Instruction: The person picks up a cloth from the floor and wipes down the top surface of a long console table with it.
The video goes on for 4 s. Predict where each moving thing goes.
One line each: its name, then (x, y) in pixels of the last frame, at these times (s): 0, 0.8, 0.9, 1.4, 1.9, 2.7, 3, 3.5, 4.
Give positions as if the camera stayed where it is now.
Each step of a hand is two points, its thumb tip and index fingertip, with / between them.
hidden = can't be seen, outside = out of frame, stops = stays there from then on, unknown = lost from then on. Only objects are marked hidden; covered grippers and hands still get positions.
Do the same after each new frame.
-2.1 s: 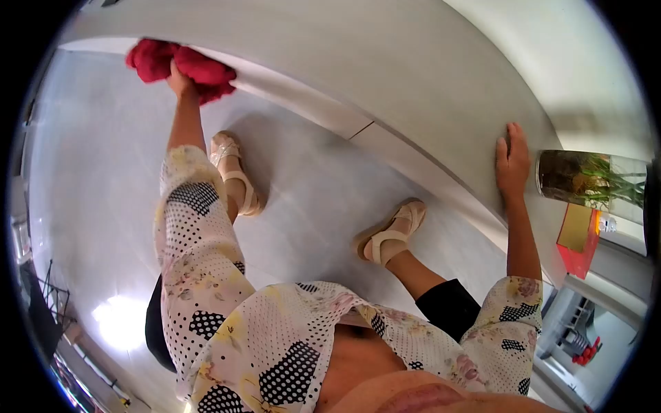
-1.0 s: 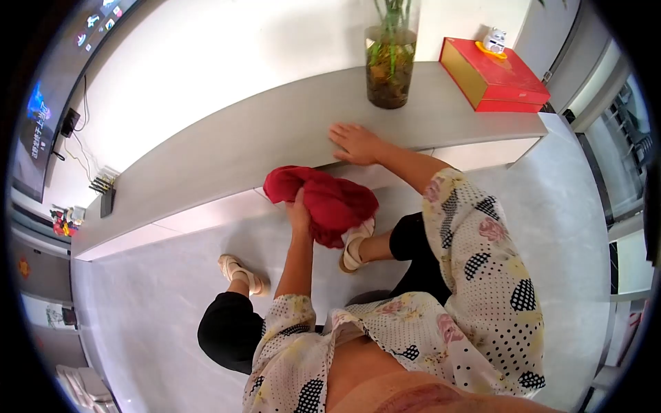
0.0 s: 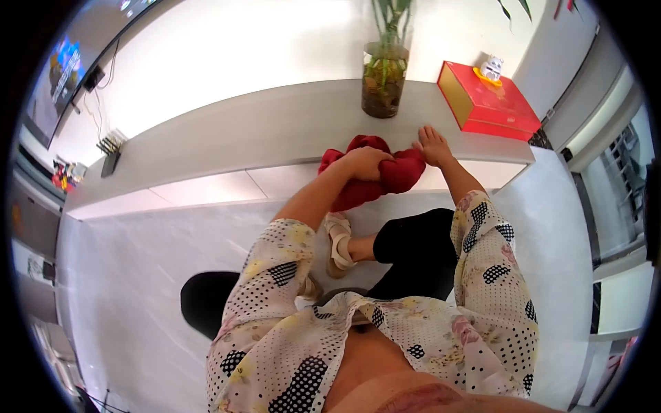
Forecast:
red cloth: (372, 171) (294, 116) (316, 109) (327, 92) (312, 143) (427, 126) (432, 96) (354, 86) (434, 99)
left hand: (380, 176)/(391, 161) (314, 112)/(307, 88) (334, 109)/(333, 84) (351, 88)/(359, 83) (323, 146)/(332, 129) (425, 133)/(430, 114) (365, 148)/(373, 129) (338, 153)/(343, 142) (338, 152)/(344, 140)
right hand: (416, 144)/(421, 128) (424, 143)/(425, 137) (427, 135)/(427, 133) (419, 138)/(421, 125) (418, 143)/(419, 128) (426, 121)/(426, 109) (427, 94)/(430, 76) (382, 94)/(378, 76) (406, 94)/(413, 80)

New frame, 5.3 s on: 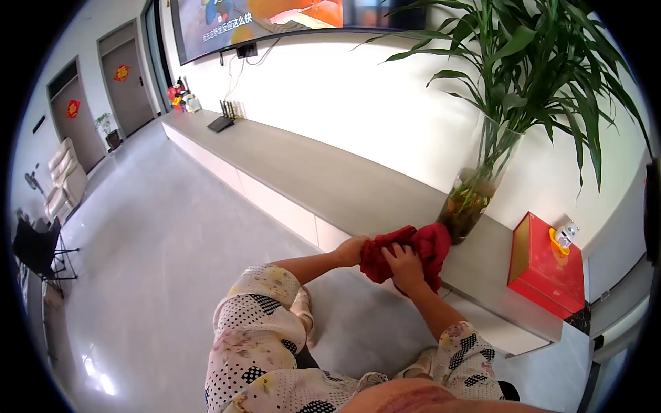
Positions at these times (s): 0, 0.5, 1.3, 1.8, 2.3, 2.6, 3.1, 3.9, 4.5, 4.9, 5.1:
red cloth: (407, 255) (451, 291) (415, 326) (437, 304) (310, 220) (275, 228) (306, 244) (390, 287) (465, 320) (488, 331) (498, 277)
left hand: (368, 253)/(377, 246) (394, 311)/(403, 282) (428, 336)/(419, 294) (439, 300)/(438, 273) (312, 215)/(290, 207) (274, 220)/(251, 224) (302, 234)/(301, 235) (385, 277)/(384, 275) (463, 306)/(473, 307) (498, 328)/(497, 315) (503, 298)/(498, 272)
right hand: (394, 266)/(385, 250) (448, 301)/(441, 286) (423, 307)/(416, 295) (458, 298)/(441, 292) (478, 278)/(482, 268) (471, 287)/(477, 268) (470, 286)/(476, 267) (472, 287)/(480, 269) (473, 286)/(478, 272) (494, 277)/(486, 278) (505, 270)/(494, 267)

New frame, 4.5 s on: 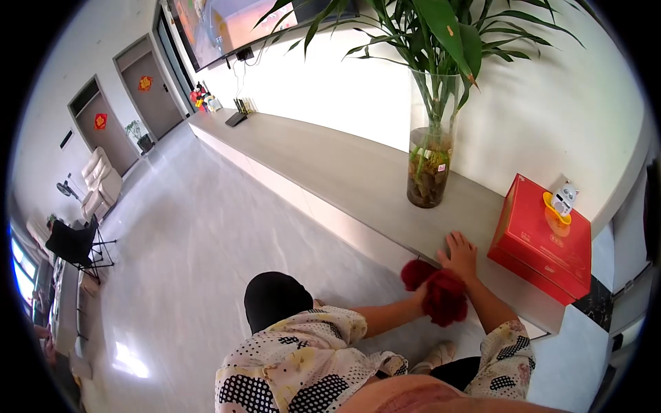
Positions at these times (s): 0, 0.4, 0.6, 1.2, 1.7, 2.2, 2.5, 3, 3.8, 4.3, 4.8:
red cloth: (437, 290) (454, 304) (464, 242) (448, 249) (479, 233) (479, 225) (477, 225) (475, 225) (478, 231) (473, 232) (465, 241)
left hand: (434, 274)/(447, 277) (463, 301)/(468, 287) (459, 264)/(457, 234) (444, 249)/(450, 223) (393, 236)/(403, 222) (397, 220)/(399, 218) stops
right hand: (442, 252)/(450, 237) (466, 243)/(458, 245) (480, 236)/(469, 232) (448, 236)/(458, 207) (479, 224)/(480, 204) (470, 217)/(483, 198) (463, 218)/(479, 197) (461, 216)/(477, 197) (465, 225)/(477, 206) (462, 230)/(473, 207) (460, 255)/(467, 218)

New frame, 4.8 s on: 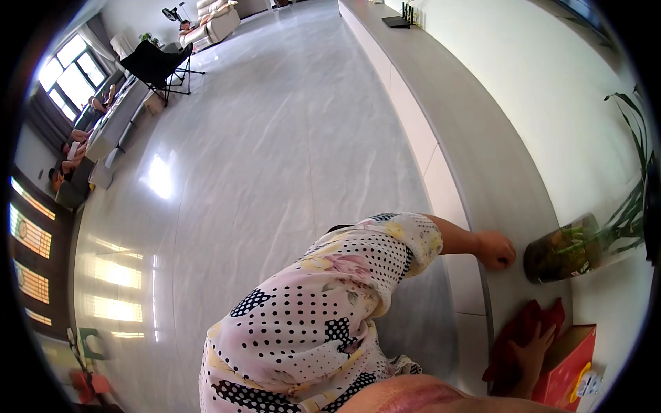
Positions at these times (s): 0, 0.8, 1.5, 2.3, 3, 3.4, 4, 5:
red cloth: (524, 340) (504, 335) (505, 346) (495, 403) outside outside (569, 366) (498, 399)
left hand: (502, 265)/(504, 267) (502, 267)/(504, 266) (502, 266)/(504, 267) (502, 270)/(504, 269) (506, 269)/(510, 270) (506, 273)/(509, 274) stops
right hand: (510, 347)/(542, 322) (490, 332)/(517, 311) (493, 352)/(512, 339) (493, 409)/(507, 405) outside outside (573, 358)/(588, 353) (487, 408)/(506, 395)

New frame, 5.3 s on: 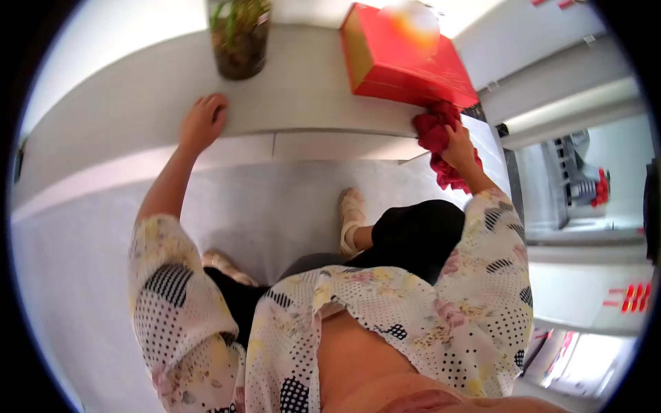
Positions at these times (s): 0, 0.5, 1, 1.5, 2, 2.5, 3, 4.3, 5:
red cloth: (444, 144) (270, 143) (277, 163) (441, 181) (321, 188) (276, 181) (290, 113) (359, 90) (386, 61)
left hand: (219, 110)/(222, 104) (221, 105)/(226, 96) (222, 96)/(229, 92) (212, 101)/(219, 96) (207, 97)/(210, 92) (199, 107)/(204, 98) (165, 116)/(170, 104) (250, 142)/(261, 123) (307, 186)/(322, 164)
right hand: (440, 147)/(441, 126) (273, 159)/(256, 158) (278, 177)/(271, 175) (437, 175)/(434, 167) (304, 146)/(300, 141) (261, 163)/(256, 155) (300, 119)/(282, 93) (361, 94)/(353, 74) (386, 46)/(388, 43)

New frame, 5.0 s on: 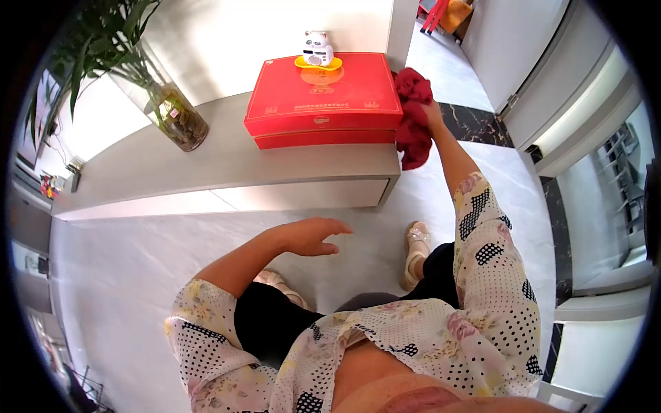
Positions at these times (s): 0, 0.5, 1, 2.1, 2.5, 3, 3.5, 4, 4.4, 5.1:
red cloth: (413, 116) (406, 116) (395, 108) (406, 164) (415, 214) (375, 117) (381, 194) (371, 207) (321, 232) (357, 222)
red gift box topped with a cat figurine: (323, 100) (323, 105) (318, 108) (303, 123) stops
left hand: (335, 249)/(349, 229) (290, 188)/(281, 158) (281, 191)/(271, 162) (299, 185)/(292, 171) (285, 184)/(280, 168) (268, 177)/(263, 163) (273, 178)/(262, 162) (283, 184)/(272, 166) (286, 190)/(277, 167) (292, 194)/(284, 169)
right hand: (410, 101)/(413, 96) (394, 97)/(395, 93) (389, 93)/(393, 83) (392, 152)/(395, 153) (389, 183)/(391, 189) (367, 111)/(364, 98) (382, 202)/(364, 194) (368, 218)/(360, 218) (313, 218)/(312, 212) (362, 201)/(346, 201)

